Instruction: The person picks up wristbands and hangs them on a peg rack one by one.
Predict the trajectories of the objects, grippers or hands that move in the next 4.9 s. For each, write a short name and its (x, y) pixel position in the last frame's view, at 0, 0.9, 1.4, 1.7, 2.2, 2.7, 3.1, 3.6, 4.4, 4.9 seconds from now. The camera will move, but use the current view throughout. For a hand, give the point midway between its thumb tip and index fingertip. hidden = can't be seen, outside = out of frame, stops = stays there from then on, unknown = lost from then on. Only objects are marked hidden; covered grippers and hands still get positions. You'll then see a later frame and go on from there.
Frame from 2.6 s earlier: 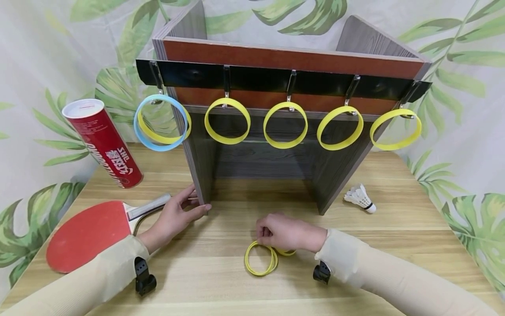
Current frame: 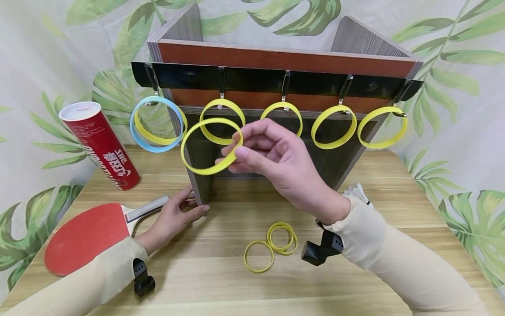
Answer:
yellow wristband: (211, 147) (218, 123) stops
right hand: (229, 149) (228, 137) (227, 145) (231, 153) (232, 200) (262, 215) (271, 222) (274, 225) (271, 224) (271, 223)

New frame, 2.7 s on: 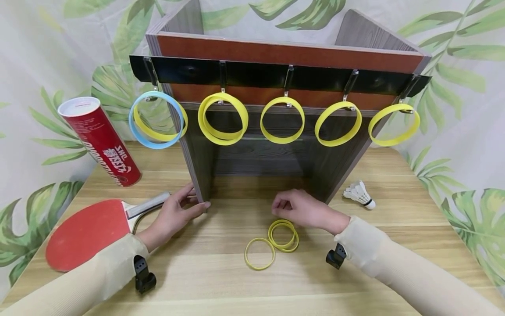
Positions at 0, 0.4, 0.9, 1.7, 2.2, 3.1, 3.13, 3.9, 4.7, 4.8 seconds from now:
yellow wristband: (282, 233) (282, 233) (281, 236) (280, 234) (279, 235) (262, 198) (263, 194) (287, 122) (281, 121) (280, 121)
right hand: (264, 213) (272, 220) (275, 223) (273, 222) (272, 220) (268, 187) (270, 183) (298, 130) (289, 137) (287, 141)

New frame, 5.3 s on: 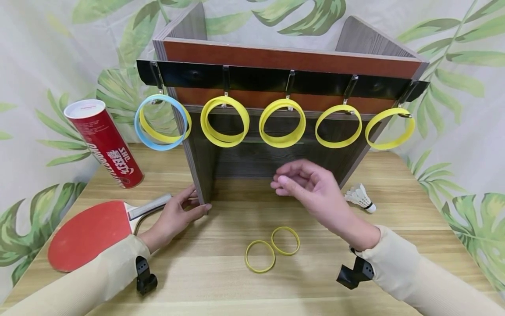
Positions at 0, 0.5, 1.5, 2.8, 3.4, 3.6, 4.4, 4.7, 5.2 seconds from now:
yellow wristband: (286, 241) (286, 241) (287, 239) (293, 215) (328, 170) (342, 146) (336, 128) (334, 128) (339, 127)
right hand: (270, 178) (274, 217) (282, 227) (296, 207) (336, 165) (351, 148) (342, 135) (337, 139) (325, 155)

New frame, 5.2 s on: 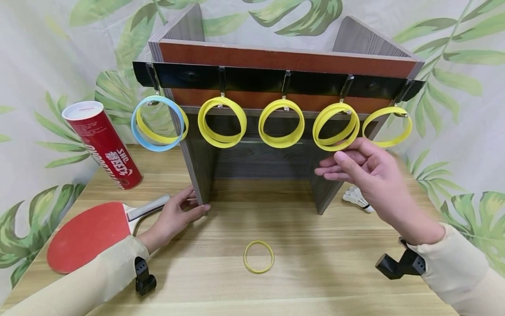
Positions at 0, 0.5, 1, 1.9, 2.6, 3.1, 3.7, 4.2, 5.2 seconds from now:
yellow wristband: (259, 256) (259, 256) (259, 256) (258, 258) (263, 258) (286, 242) (337, 185) (389, 135) (386, 130)
right hand: (322, 155) (283, 197) (261, 234) (255, 244) (262, 244) (289, 230) (345, 178) (396, 135) (387, 134)

